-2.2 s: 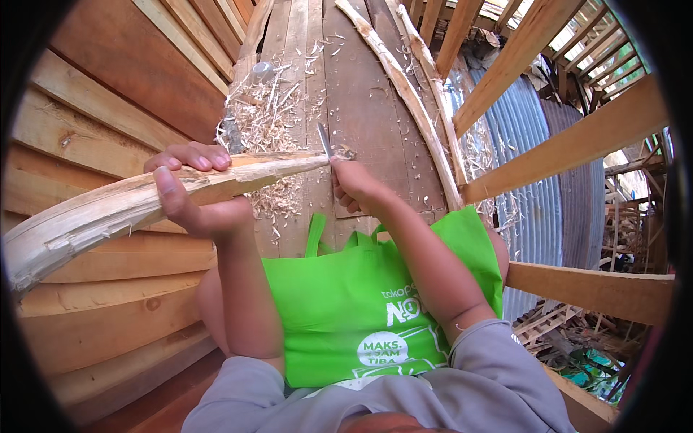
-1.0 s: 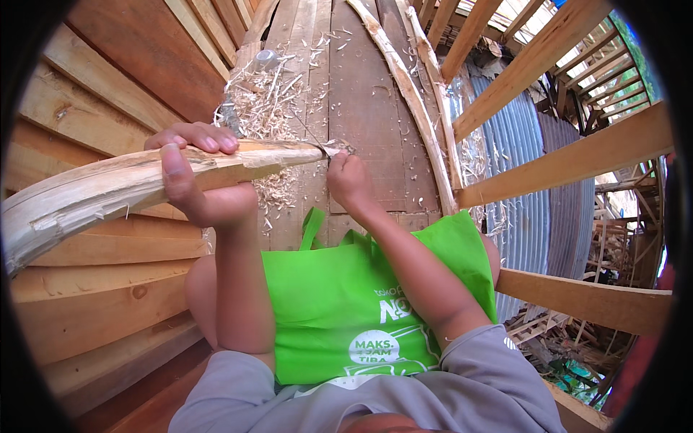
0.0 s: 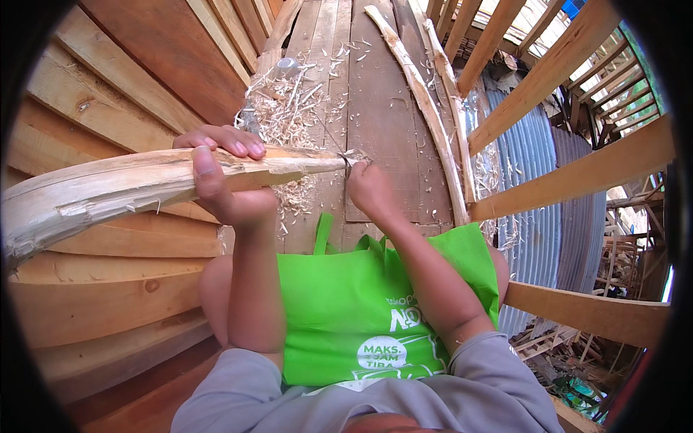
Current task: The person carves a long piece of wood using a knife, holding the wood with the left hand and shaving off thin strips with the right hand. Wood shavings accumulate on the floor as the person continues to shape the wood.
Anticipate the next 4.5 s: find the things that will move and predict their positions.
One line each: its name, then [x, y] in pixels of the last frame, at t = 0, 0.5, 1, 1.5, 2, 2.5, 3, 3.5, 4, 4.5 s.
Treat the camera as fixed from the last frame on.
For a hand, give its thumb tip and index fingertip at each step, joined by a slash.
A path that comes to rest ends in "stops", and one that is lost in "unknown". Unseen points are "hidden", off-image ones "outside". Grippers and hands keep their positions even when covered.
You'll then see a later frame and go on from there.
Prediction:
long tapered wooden plank: [189, 173] [188, 175] [217, 169] [218, 170] [191, 167] [191, 163] [194, 154] [187, 155] [195, 146] [197, 141]
carving knife: [343, 157] [330, 157] [326, 156] [323, 158] [349, 150] [367, 157] [360, 155] [329, 150] [331, 142] [356, 145]
left hand: [195, 156]/[212, 143] [196, 150]/[213, 141] [186, 143]/[207, 141] [188, 150]/[209, 143] [198, 141]/[218, 135] [196, 127]/[232, 137] [199, 113]/[217, 124] [200, 111]/[197, 127] [207, 115]/[191, 128] [182, 167]/[198, 96]
right hand: [361, 161]/[359, 183] [350, 161]/[348, 186] [351, 159]/[348, 183] [354, 162]/[351, 185] [364, 158]/[358, 180] [382, 159]/[377, 178] [371, 155]/[365, 178] [354, 154]/[349, 179] [352, 151]/[345, 177] [369, 153]/[363, 171]

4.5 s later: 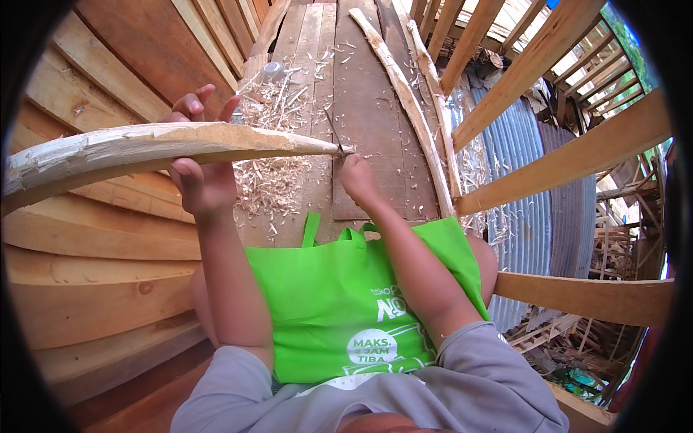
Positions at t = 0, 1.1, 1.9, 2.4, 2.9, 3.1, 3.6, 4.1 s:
long tapered wooden plank: [184, 143] [193, 154] [179, 136] [171, 149] [156, 134] [128, 125] [111, 78] [114, 70]
carving knife: [339, 145] [332, 147] [349, 144] [342, 146] [363, 146] [356, 145] [376, 166] [380, 160]
left hand: [170, 166]/[184, 101] [239, 122]/[221, 118] [249, 155]/[225, 120] [242, 167]/[226, 115] [249, 171]/[251, 125] [255, 159]/[254, 110] [270, 137]/[262, 103] [275, 135]/[266, 104]
right hand: [352, 153]/[347, 171] [356, 146]/[353, 169] [363, 144]/[360, 166] [362, 144]/[362, 164] [375, 155]/[372, 172] [369, 160]/[367, 178] [376, 164]/[377, 177] [377, 159]/[378, 166]

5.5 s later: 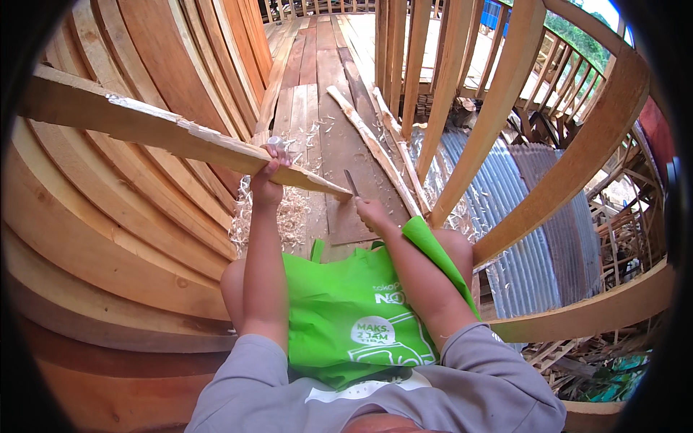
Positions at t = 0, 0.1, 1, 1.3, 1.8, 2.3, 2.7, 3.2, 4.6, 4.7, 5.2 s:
long tapered wooden plank: [197, 142] [201, 147] [246, 177] [254, 176] [254, 182] [255, 176] [257, 176] stops
carving knife: [354, 189] [352, 192] [342, 195] [342, 194] [318, 195] [344, 195] [352, 196] [348, 195] [341, 188] stops
left hand: [275, 163]/[272, 156] [274, 166]/[272, 158] [264, 192]/[273, 176] [267, 191]/[277, 174] [271, 191]/[277, 178] [279, 181]/[269, 154] [284, 186]/[276, 157] [284, 191]/[273, 176] stops
right hand: [358, 197]/[359, 213] [355, 198]/[357, 213] [347, 201]/[351, 216] [347, 199]/[351, 217] [335, 203]/[341, 220] [351, 205]/[353, 218] [359, 204]/[363, 218] [353, 200]/[360, 214] [346, 194]/[356, 209] stops

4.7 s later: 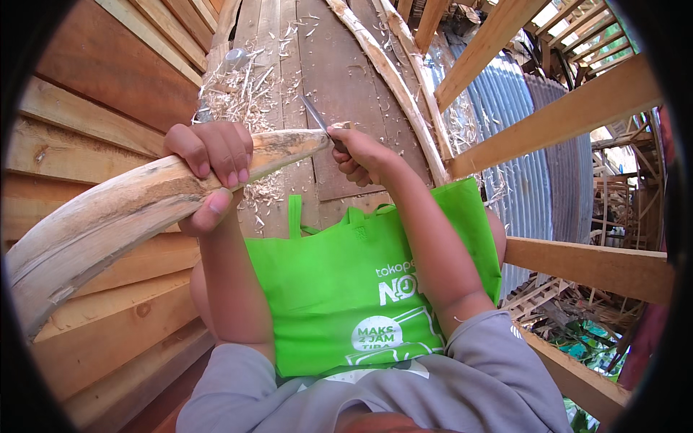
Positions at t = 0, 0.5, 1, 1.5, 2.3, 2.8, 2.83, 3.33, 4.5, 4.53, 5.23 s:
long tapered wooden plank: [177, 188] [175, 188] [170, 186] [167, 187] [168, 187] [170, 188] [169, 186] [164, 186] [158, 193] [159, 193] [164, 199]
carving knife: [322, 123] [327, 123] [324, 119] [329, 122] [340, 124] [319, 120] [333, 123] [325, 121] [341, 128] [340, 128] [324, 127]
left hand: [223, 198]/[198, 169] [218, 199]/[193, 169] [218, 197]/[193, 167] [218, 197]/[192, 169] [219, 197]/[192, 168] [218, 197]/[191, 169] [219, 196]/[192, 168] [218, 196]/[191, 168] [214, 205]/[204, 153] [213, 204]/[204, 156] [206, 205]/[194, 176]
right hand: [335, 130]/[350, 154] [336, 132]/[349, 155] [334, 131]/[345, 156] [337, 131]/[349, 155] [334, 131]/[347, 154] [325, 130]/[342, 157] [330, 130]/[345, 157] [329, 130]/[344, 156] [355, 129]/[359, 145] [354, 130]/[357, 144] [343, 131]/[344, 145]

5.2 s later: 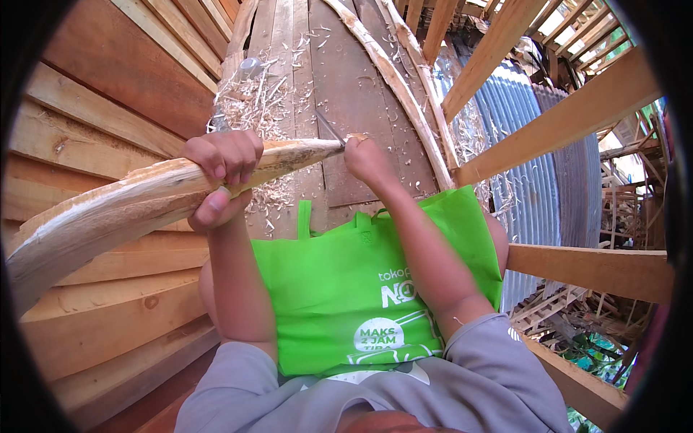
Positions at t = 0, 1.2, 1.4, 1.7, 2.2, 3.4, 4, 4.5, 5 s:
long tapered wooden plank: [184, 189] [187, 185] [182, 184] [184, 184] [180, 186] [183, 181] [180, 176] stops
carving knife: [337, 135] [341, 134] [344, 134] [344, 135] [346, 136] [333, 136] [321, 131] [345, 132] [335, 132]
left hand: [223, 198]/[214, 171] [224, 199]/[214, 175] [225, 199]/[216, 171] [225, 200]/[215, 173] [223, 198]/[214, 172] [213, 190]/[198, 159] [214, 179]/[199, 151] [219, 173]/[203, 146] [214, 182]/[200, 156]
right hand: [355, 139]/[356, 153] [364, 141]/[361, 152] [360, 140]/[360, 150] [362, 141]/[362, 150] [363, 134]/[364, 155] [351, 136]/[351, 159] [340, 135]/[340, 162] [356, 133]/[353, 157] [349, 133]/[346, 157]

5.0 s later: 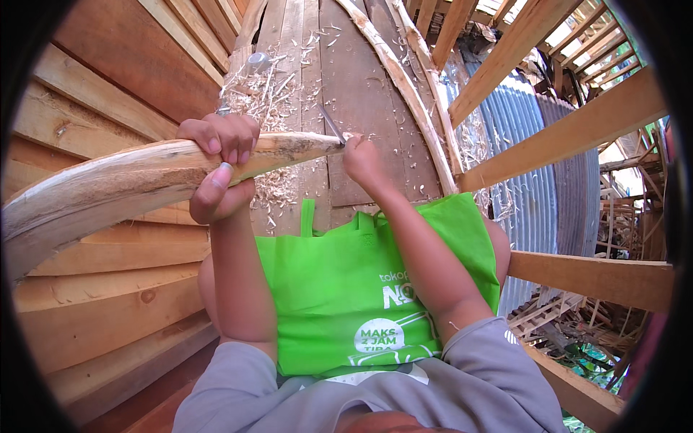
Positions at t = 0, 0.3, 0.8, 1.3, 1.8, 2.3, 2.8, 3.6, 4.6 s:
long tapered wooden plank: [182, 170] [181, 169] [180, 176] [168, 176] [165, 175] [169, 177] [171, 176] [177, 175] [179, 175]
carving knife: [338, 133] [335, 131] [336, 133] [332, 128] [339, 141] [336, 143] [325, 141] [315, 139] [331, 141]
right hand: [352, 135]/[348, 158] [353, 132]/[349, 155] [350, 136]/[355, 160] [341, 147]/[345, 166] [343, 145]/[342, 173] [339, 157]/[336, 181] [342, 141]/[341, 167] stops

